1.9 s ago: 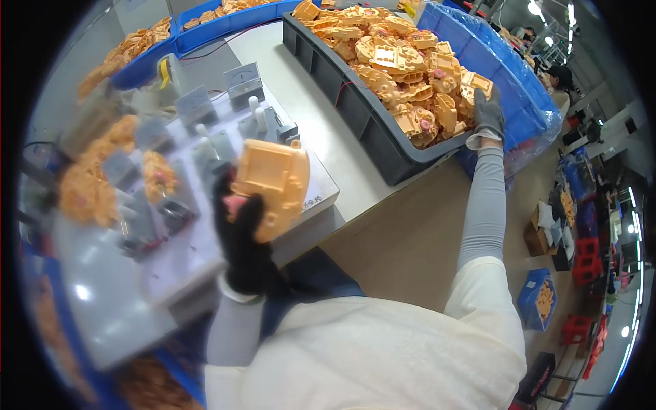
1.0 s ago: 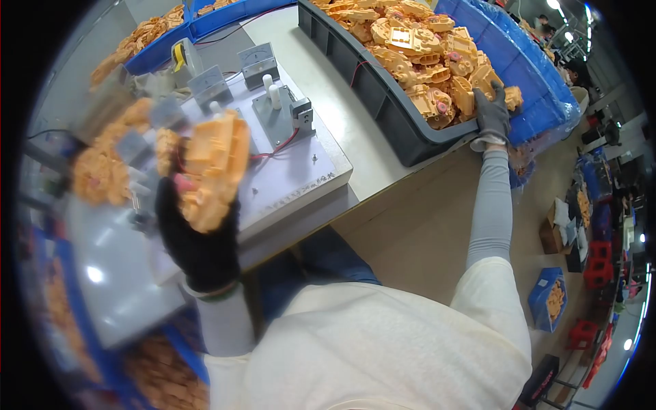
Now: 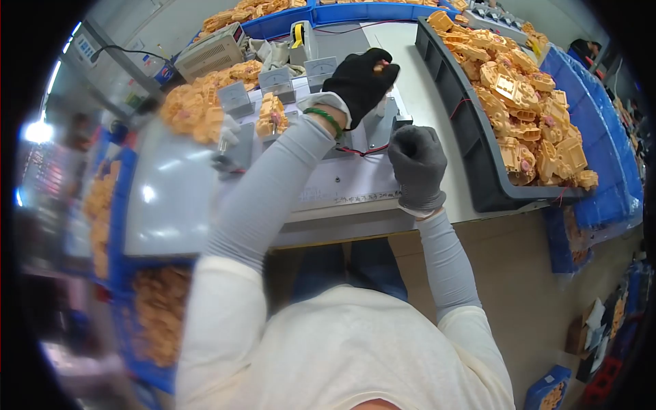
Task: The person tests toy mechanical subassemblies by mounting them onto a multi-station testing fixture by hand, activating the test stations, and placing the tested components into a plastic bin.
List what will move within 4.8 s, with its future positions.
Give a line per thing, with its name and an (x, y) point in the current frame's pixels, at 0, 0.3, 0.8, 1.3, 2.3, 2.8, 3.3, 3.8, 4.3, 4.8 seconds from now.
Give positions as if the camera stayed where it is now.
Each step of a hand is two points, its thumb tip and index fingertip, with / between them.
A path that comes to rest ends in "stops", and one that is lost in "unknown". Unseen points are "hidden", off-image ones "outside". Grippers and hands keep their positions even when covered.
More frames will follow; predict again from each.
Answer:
orange plastic toy gearbox: (380, 70) (392, 84) (381, 101) stops
orange plastic toy gearbox: hidden hidden hidden hidden (150, 179) (150, 179) (150, 179) (169, 201) (161, 221) (149, 225)
orange plastic toy gearbox: hidden hidden hidden hidden (255, 83) (216, 125) stops
left hand: (394, 66)/(383, 57) (405, 80)/(394, 72) (391, 82)/(379, 61) (203, 167)/(194, 155) (251, 73)/(244, 65) (206, 116)/(201, 110) (163, 173)/(156, 171) (184, 203)/(168, 197) (181, 218)/(160, 216) (139, 241)/(148, 210)
right hand: (397, 140)/(401, 135) (398, 143)/(402, 139) (414, 150)/(422, 136) (422, 159)/(421, 147) (416, 182)/(445, 165) (438, 181)/(450, 168) (444, 180)/(454, 167) (452, 177)/(452, 168) (450, 181)/(452, 172) (434, 201)/(429, 188)

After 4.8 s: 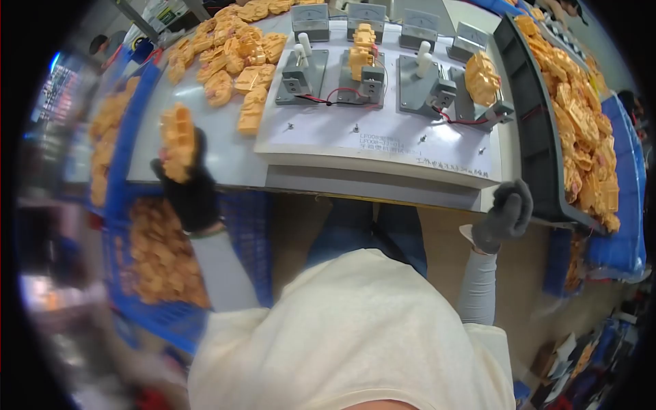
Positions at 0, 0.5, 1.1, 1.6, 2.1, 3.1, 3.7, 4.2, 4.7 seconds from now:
orange plastic toy gearbox: (177, 141) (196, 134) (210, 117) (195, 144) (199, 145) (192, 150) (291, 131) (355, 119) (363, 128)
left hand: (155, 163)/(176, 124) (170, 159)/(189, 121) (184, 146)/(215, 116) (175, 162)/(203, 129) (183, 153)/(207, 145) (175, 162)/(203, 144) (276, 137)/(280, 103) (344, 117)/(340, 80) (346, 138)/(362, 86)
right hand: (514, 193)/(513, 179) (362, 130)/(363, 118) (360, 185)/(355, 172) (447, 183)/(447, 179) (380, 166)/(377, 163) (372, 231)/(366, 227) (361, 137)/(367, 116) (361, 138)/(368, 119) (392, 68)/(401, 43)

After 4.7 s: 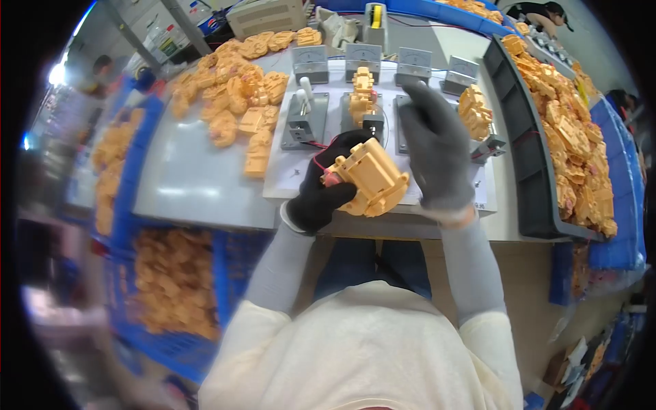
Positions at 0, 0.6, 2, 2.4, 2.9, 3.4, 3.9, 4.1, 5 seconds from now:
orange plastic toy gearbox: (362, 95) (542, 25) hidden hidden hidden hidden hidden hidden hidden
orange plastic toy gearbox: (367, 178) (354, 176) (265, 94) (366, 64) (362, 95) stops
orange plastic toy gearbox: (258, 153) (258, 153) (258, 153) (258, 153) (258, 153) (258, 153) (256, 172) (242, 165) (207, 160)
left hand: (352, 190)/(364, 136) (350, 185)/(338, 142) (235, 99)/(231, 76) (379, 71)/(368, 56) (328, 86)/(310, 54) (210, 166)/(201, 159) (268, 151)/(253, 134) (253, 158)/(241, 140) (189, 155)/(199, 138)
right hand: (392, 119)/(398, 92) (536, 36)/(548, 25) (364, 154)/(371, 127) (362, 165)/(368, 141) (385, 166)/(397, 134) (359, 170)/(362, 157) (400, 237)/(400, 232) (450, 230)/(453, 223) (476, 214)/(480, 196)

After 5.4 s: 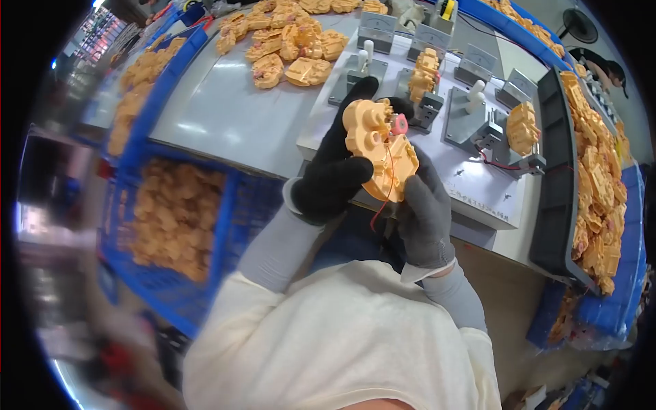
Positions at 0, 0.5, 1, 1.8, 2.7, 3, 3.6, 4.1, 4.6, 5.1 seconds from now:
orange plastic toy gearbox: (523, 128) (523, 128) (523, 128) (523, 128) (523, 128) (523, 128) (523, 128) (526, 135) hidden (622, 140)
orange plastic toy gearbox: (381, 149) (414, 184) (442, 195) (386, 197) (487, 233) (477, 232) (534, 223) (541, 218) (537, 212) (444, 146)
left hand: (370, 168)/(374, 93) (404, 212)/(421, 154) (428, 221)/(445, 155) (358, 200)/(357, 150) (469, 246)/(493, 215) (459, 245)/(483, 211) (524, 229)/(537, 201) (529, 219)/(542, 188) (520, 220)/(540, 179) (431, 148)/(412, 111)
right hand: (409, 181)/(406, 146) (440, 189)/(455, 157) (453, 210)/(484, 171) (519, 212)/(531, 198) (507, 203)/(517, 187) (508, 203)/(517, 187) (562, 181)/(564, 165) (540, 124)/(544, 106) unknown

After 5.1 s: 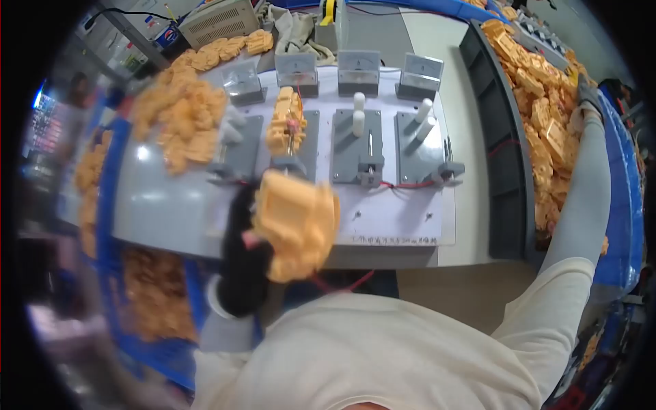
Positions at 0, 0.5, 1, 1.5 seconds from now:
orange plastic toy gearbox: (294, 224) (445, 80) (461, 93) (435, 131)
left hand: (276, 236)/(266, 187) (456, 69)/(441, 46) (478, 116)/(466, 90) (448, 144)/(457, 123)
right hand: (576, 76)/(579, 78) (484, 165)/(485, 154) (442, 201)/(454, 196) (441, 204)/(453, 195)

